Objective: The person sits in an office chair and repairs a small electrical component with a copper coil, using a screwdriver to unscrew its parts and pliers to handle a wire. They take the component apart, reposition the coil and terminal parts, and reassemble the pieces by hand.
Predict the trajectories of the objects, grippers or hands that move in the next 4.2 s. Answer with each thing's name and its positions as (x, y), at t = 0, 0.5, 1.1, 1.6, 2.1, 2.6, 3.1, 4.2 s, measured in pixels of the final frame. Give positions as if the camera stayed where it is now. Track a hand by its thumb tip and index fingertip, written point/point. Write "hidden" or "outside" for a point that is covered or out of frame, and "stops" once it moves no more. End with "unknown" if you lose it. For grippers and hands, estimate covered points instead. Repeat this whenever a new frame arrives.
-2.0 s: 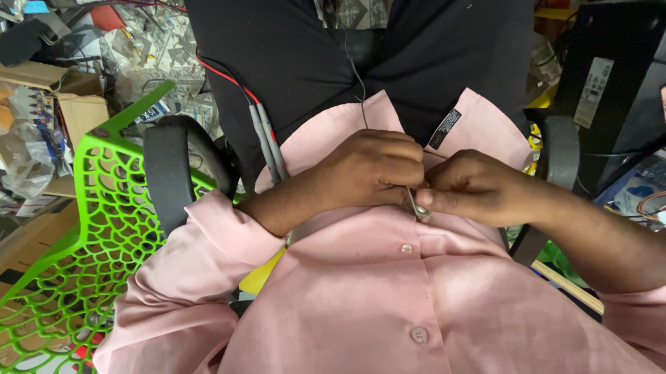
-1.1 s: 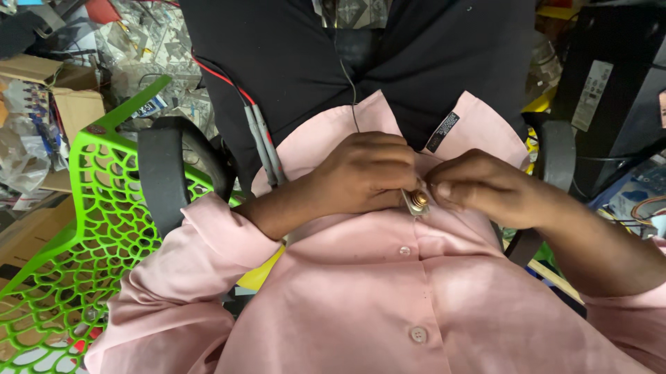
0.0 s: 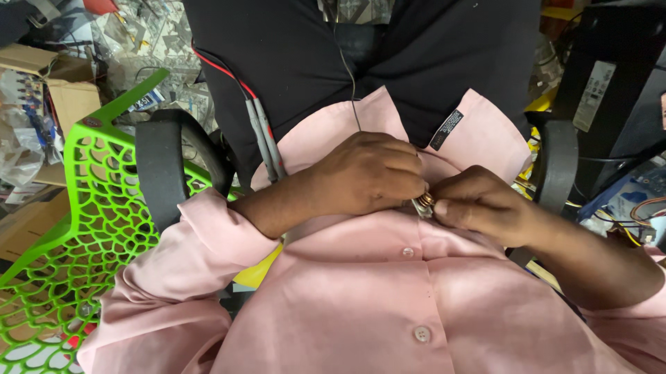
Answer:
copper coil on a metal plate with a long thin wire: (424, 203) (428, 204) (337, 114) outside outside outside outside outside
yellow-handled screwdriver: hidden hidden (463, 113) outside hidden hidden hidden hidden
left hand: (414, 199)/(412, 191) (413, 201)/(417, 191) (388, 139)/(364, 63) outside outside outside outside outside
right hand: (437, 206)/(454, 223) (446, 208)/(467, 221) (495, 67)/(465, 66) outside outside outside outside outside

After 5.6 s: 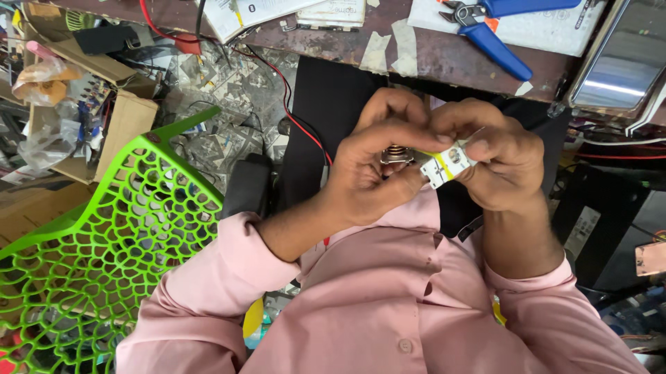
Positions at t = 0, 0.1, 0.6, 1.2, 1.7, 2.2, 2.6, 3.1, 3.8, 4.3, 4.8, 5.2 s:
copper coil on a metal plate with a long thin wire: (395, 155) (397, 156) (394, 168) (389, 181) (389, 175) (385, 171) (381, 149) (404, 187) (439, 155) (453, 164) (471, 170) (483, 169)
metal switch housing with a yellow band: (447, 164) (449, 165) (451, 175) (461, 187) (461, 188) (456, 178) (465, 144) (518, 107) (514, 126) (514, 151) (513, 167) (523, 168)
left hand: (418, 178)/(439, 154) (421, 179)/(439, 156) (419, 183)/(438, 169) (437, 194)/(442, 182) (439, 198)/(441, 181) (430, 189)/(438, 176) (425, 169)/(438, 128) (442, 193)/(445, 173) (448, 188)/(440, 116) (459, 190)/(442, 141) (478, 193)/(468, 145) (493, 194)/(484, 148)
right hand: (453, 173)/(473, 149) (451, 172)/(471, 154) (435, 175)/(469, 170) (443, 189)/(472, 187) (448, 188)/(483, 188) (447, 181)/(485, 177) (455, 157)/(499, 119) (534, 127)/(568, 29) (529, 147)/(560, 55) (495, 170)/(555, 115) (500, 188)/(546, 137) (514, 187)/(565, 141)

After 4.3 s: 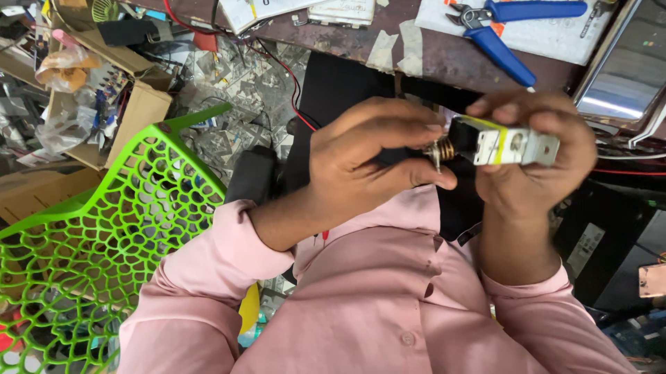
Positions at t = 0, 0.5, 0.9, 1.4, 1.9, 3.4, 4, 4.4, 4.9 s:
copper coil on a metal plate with a long thin wire: (440, 152) (457, 159) (469, 159) (469, 155) (461, 151) (662, 89) outside outside outside
metal switch housing with a yellow band: (502, 144) (499, 157) (510, 160) (513, 157) (508, 149) outside hidden outside outside
left hand: (445, 179)/(429, 128) (464, 183)/(455, 133) (478, 184)/(470, 136) (477, 181)/(471, 135) (474, 177)/(468, 128) (579, 212)/(635, 136) unknown
right hand: (484, 164)/(544, 110) (486, 180)/(532, 129) (502, 181)/(551, 134) (500, 172)/(550, 134) (498, 160)/(534, 125) outside outside outside outside

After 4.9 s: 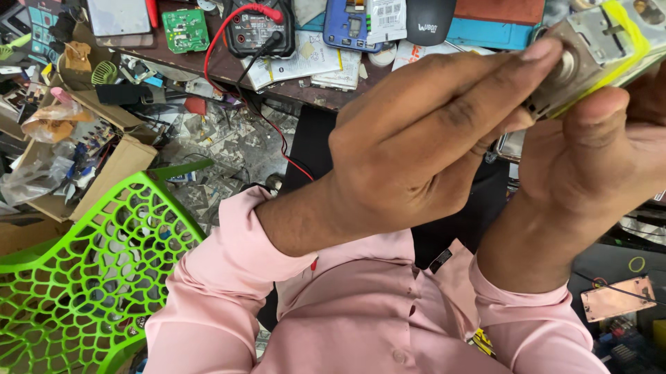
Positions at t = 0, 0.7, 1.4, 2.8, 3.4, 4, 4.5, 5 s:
copper coil on a metal plate with a long thin wire: (562, 69) (575, 72) (569, 82) hidden hidden (418, 210) (418, 200) (417, 203)
metal switch housing with a yellow band: (600, 52) (605, 55) (605, 72) (294, 71) (265, 198) (409, 206) (405, 196) (402, 197)
left hand: (517, 141)/(526, 95) (524, 131)/(539, 90) (524, 112)/(531, 86) (295, 147)/(249, 21) (301, 162)/(212, 79) (412, 229)/(419, 184) (410, 207)/(404, 181) (409, 211)/(406, 182)
right hand: (595, 116)/(604, 47) (606, 111)/(597, 50) (607, 124)/(620, 60) (419, 230)/(426, 47) (435, 320)/(401, 177) (446, 217)/(416, 191) (439, 204)/(407, 192) (433, 212)/(411, 189)

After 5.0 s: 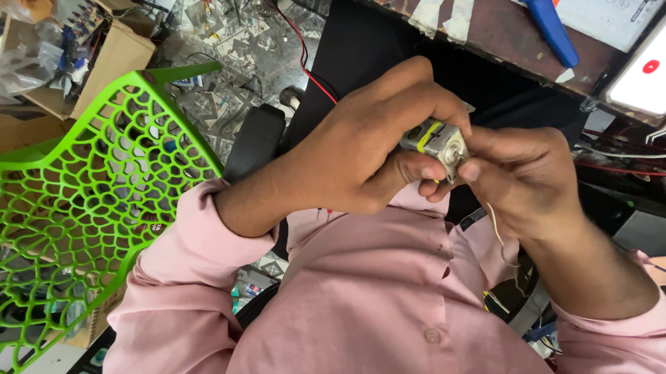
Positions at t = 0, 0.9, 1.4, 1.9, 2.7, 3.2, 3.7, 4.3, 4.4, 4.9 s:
copper coil on a metal plate with a long thin wire: (454, 155) (423, 166) (429, 163) (422, 178) (390, 240) (397, 237) (437, 216) (482, 184) (489, 185) (490, 179)
metal switch housing with a yellow band: (436, 143) (409, 152) (414, 150) (409, 162) (392, 218) (398, 217) (428, 201) (465, 171) (472, 173) (474, 167)
left hand: (444, 169)/(450, 127) (422, 203)/(434, 149) (421, 199)/(434, 148) (410, 216)/(433, 162) (403, 232)/(409, 229) (406, 230)/(413, 221) (413, 240)/(454, 200) (439, 213)/(480, 169) (448, 214)/(486, 169) (436, 196)/(472, 169)
right hand: (470, 166)/(447, 131) outside unknown

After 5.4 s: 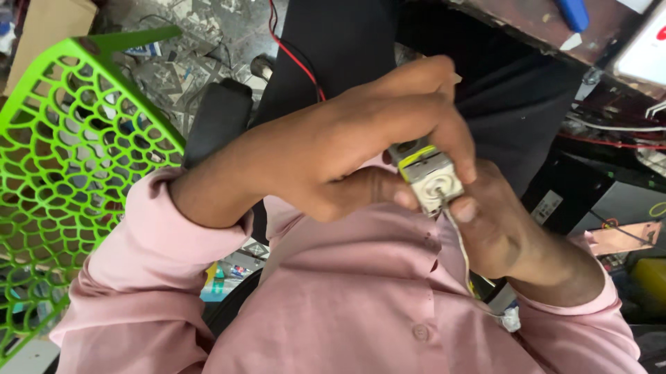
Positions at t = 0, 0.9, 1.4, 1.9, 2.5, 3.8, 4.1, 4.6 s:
copper coil on a metal plate with a long thin wire: (438, 189) (430, 102) (444, 74) (462, 100) (470, 136) hidden hidden hidden
metal switch housing with a yellow band: (427, 172) (410, 91) (419, 75) (440, 99) (455, 128) (403, 94) (411, 87) (445, 114)
left hand: (413, 214)/(447, 168) (431, 124)/(437, 85) (439, 88)/(446, 56) (455, 128)/(456, 85) (462, 173)/(478, 107) (422, 135)/(416, 68) (427, 133)/(425, 63) (450, 142)/(471, 77)
right hand: (465, 200)/(411, 180) (624, 109)/(649, 68) unknown

